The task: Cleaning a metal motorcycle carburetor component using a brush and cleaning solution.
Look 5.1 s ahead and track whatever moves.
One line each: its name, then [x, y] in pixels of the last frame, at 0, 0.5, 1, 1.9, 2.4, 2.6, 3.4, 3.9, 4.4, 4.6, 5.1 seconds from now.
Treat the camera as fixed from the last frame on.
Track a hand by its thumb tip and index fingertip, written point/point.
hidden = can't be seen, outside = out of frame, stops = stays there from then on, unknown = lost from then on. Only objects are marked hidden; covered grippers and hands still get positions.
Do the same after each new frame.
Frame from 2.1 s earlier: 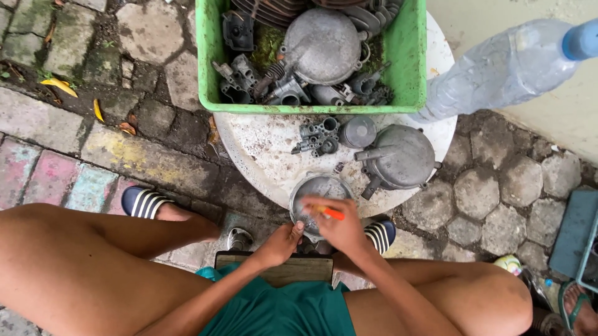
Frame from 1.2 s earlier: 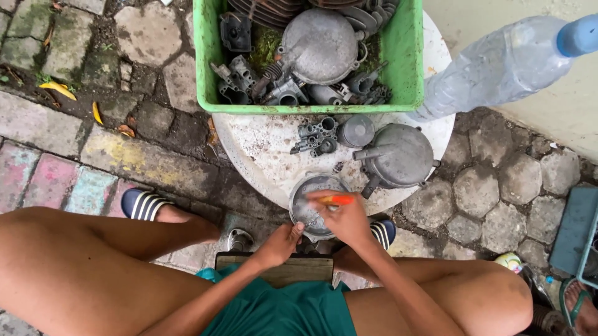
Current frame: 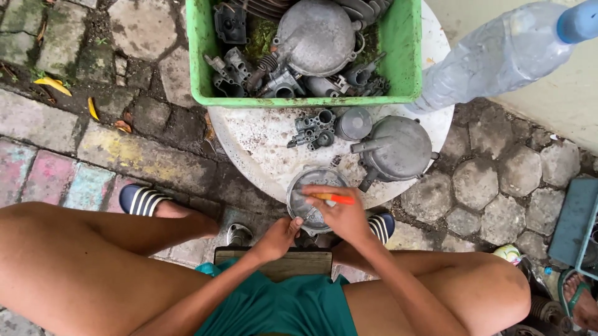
orange-handled brush: [332, 197] [335, 202] [323, 206] [334, 197] [325, 200] [322, 203] [318, 209] [327, 210] [346, 192] [326, 206] [318, 213]
right hand: [307, 199]/[302, 193] [313, 193]/[310, 183] [302, 213]/[296, 207] [315, 193]/[308, 187] [307, 206]/[298, 200] [305, 212]/[300, 207] [299, 217]/[293, 216] [312, 222]/[308, 222] [327, 188]/[321, 179] [315, 205]/[305, 196] [311, 210]/[303, 204]

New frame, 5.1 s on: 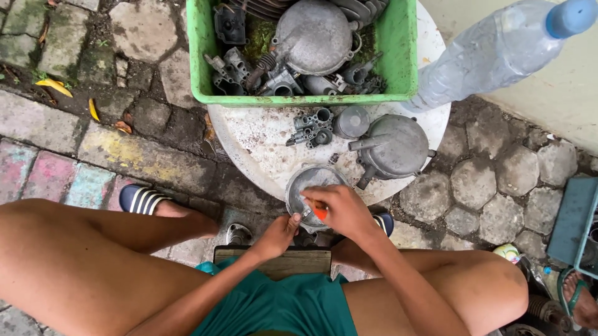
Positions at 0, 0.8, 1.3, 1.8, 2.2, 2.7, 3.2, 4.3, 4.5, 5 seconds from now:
orange-handled brush: [317, 210] [326, 200] [318, 211] [337, 198] [350, 188] [317, 218] [333, 202] [334, 192] [332, 190] [332, 198]
right hand: [309, 207]/[301, 201] [311, 199]/[300, 188] [307, 212]/[295, 206] [319, 204]/[315, 198] [333, 186]/[345, 205] [309, 211]/[303, 202] [314, 210]/[310, 203] [316, 190]/[312, 184] stops

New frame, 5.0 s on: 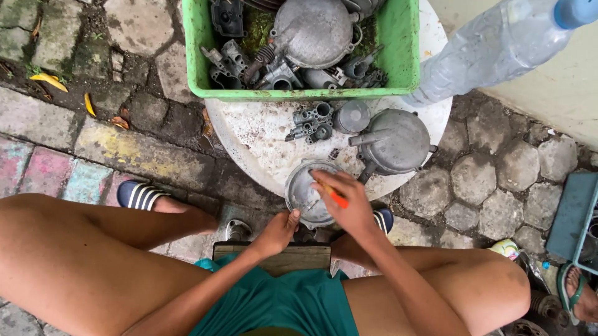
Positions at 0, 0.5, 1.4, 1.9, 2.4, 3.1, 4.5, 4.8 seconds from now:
right hand: [315, 188]/[311, 176] [314, 182]/[308, 172] [304, 200]/[299, 189] [313, 195]/[298, 187] [316, 194]/[312, 192] [325, 182]/[341, 202] [319, 182]/[319, 208] [316, 190]/[333, 209]

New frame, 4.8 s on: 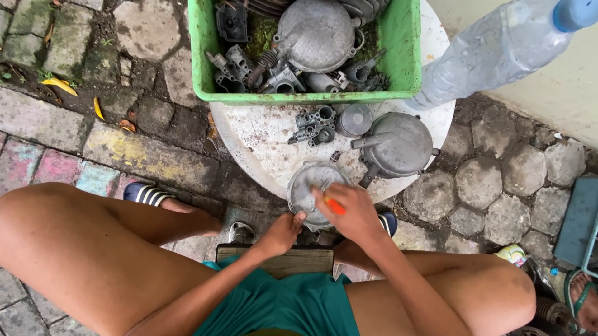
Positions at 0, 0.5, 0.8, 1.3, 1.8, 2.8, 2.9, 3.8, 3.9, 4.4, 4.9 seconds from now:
orange-handled brush: [327, 201] [345, 193] [342, 201] [351, 198] [350, 202] [351, 209] [367, 200] [358, 204] [347, 217] [345, 215] [349, 210]
left hand: [300, 212]/[302, 232] [302, 212]/[301, 234] [301, 212]/[301, 235] [304, 213]/[302, 235] [309, 214]/[295, 218] [313, 217]/[290, 210] [313, 218]/[290, 209] [308, 214]/[288, 202] stops
right hand: [317, 192]/[334, 212] [335, 184]/[353, 208] [333, 199]/[349, 219] [347, 193]/[361, 216] [343, 203]/[352, 220] [341, 200]/[357, 224] [356, 191]/[366, 216] [351, 195]/[360, 217] [336, 206]/[348, 227] [340, 201]/[354, 233] [339, 205]/[349, 229]

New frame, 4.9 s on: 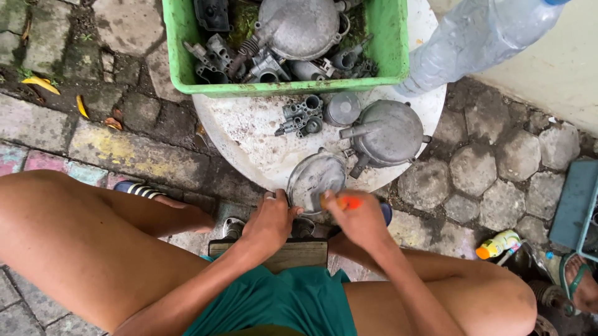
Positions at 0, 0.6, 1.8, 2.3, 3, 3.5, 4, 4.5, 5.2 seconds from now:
round gray metal cover: [317, 183] [317, 183] [314, 180] [308, 179] stops
orange-handled brush: [339, 202] [341, 198] [341, 202] [351, 189] [334, 191] [311, 187] [309, 189] [313, 184] [316, 170]
left hand: [297, 207]/[277, 194] [298, 207]/[277, 193] [297, 205]/[276, 195] [294, 203]/[273, 197] [295, 198]/[283, 207] [294, 201]/[286, 222] stops
right hand: [329, 196]/[339, 220] [336, 194]/[340, 220] [322, 191]/[334, 214] [342, 178]/[348, 206] [325, 185]/[337, 213] [295, 180]/[308, 200] [296, 184]/[310, 197] [299, 175]/[310, 192] [308, 158]/[316, 191]

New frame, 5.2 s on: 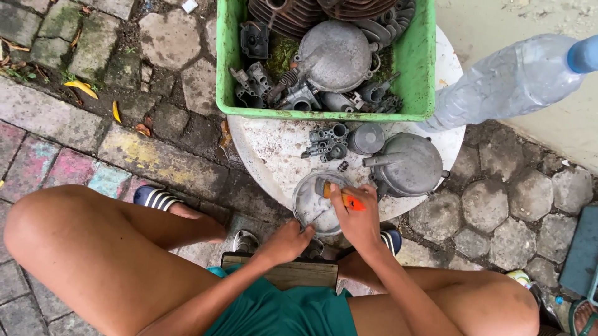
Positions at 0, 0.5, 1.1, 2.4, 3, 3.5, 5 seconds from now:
orange-handled brush: [340, 195] [338, 201] [336, 201] [330, 212] [340, 200] [339, 204] [339, 206]
right hand: [334, 183]/[338, 215] [328, 191]/[338, 216] [324, 185]/[336, 216] [315, 206]/[329, 220] [329, 188]/[335, 215] [331, 194]/[341, 223] [331, 197]/[338, 223]

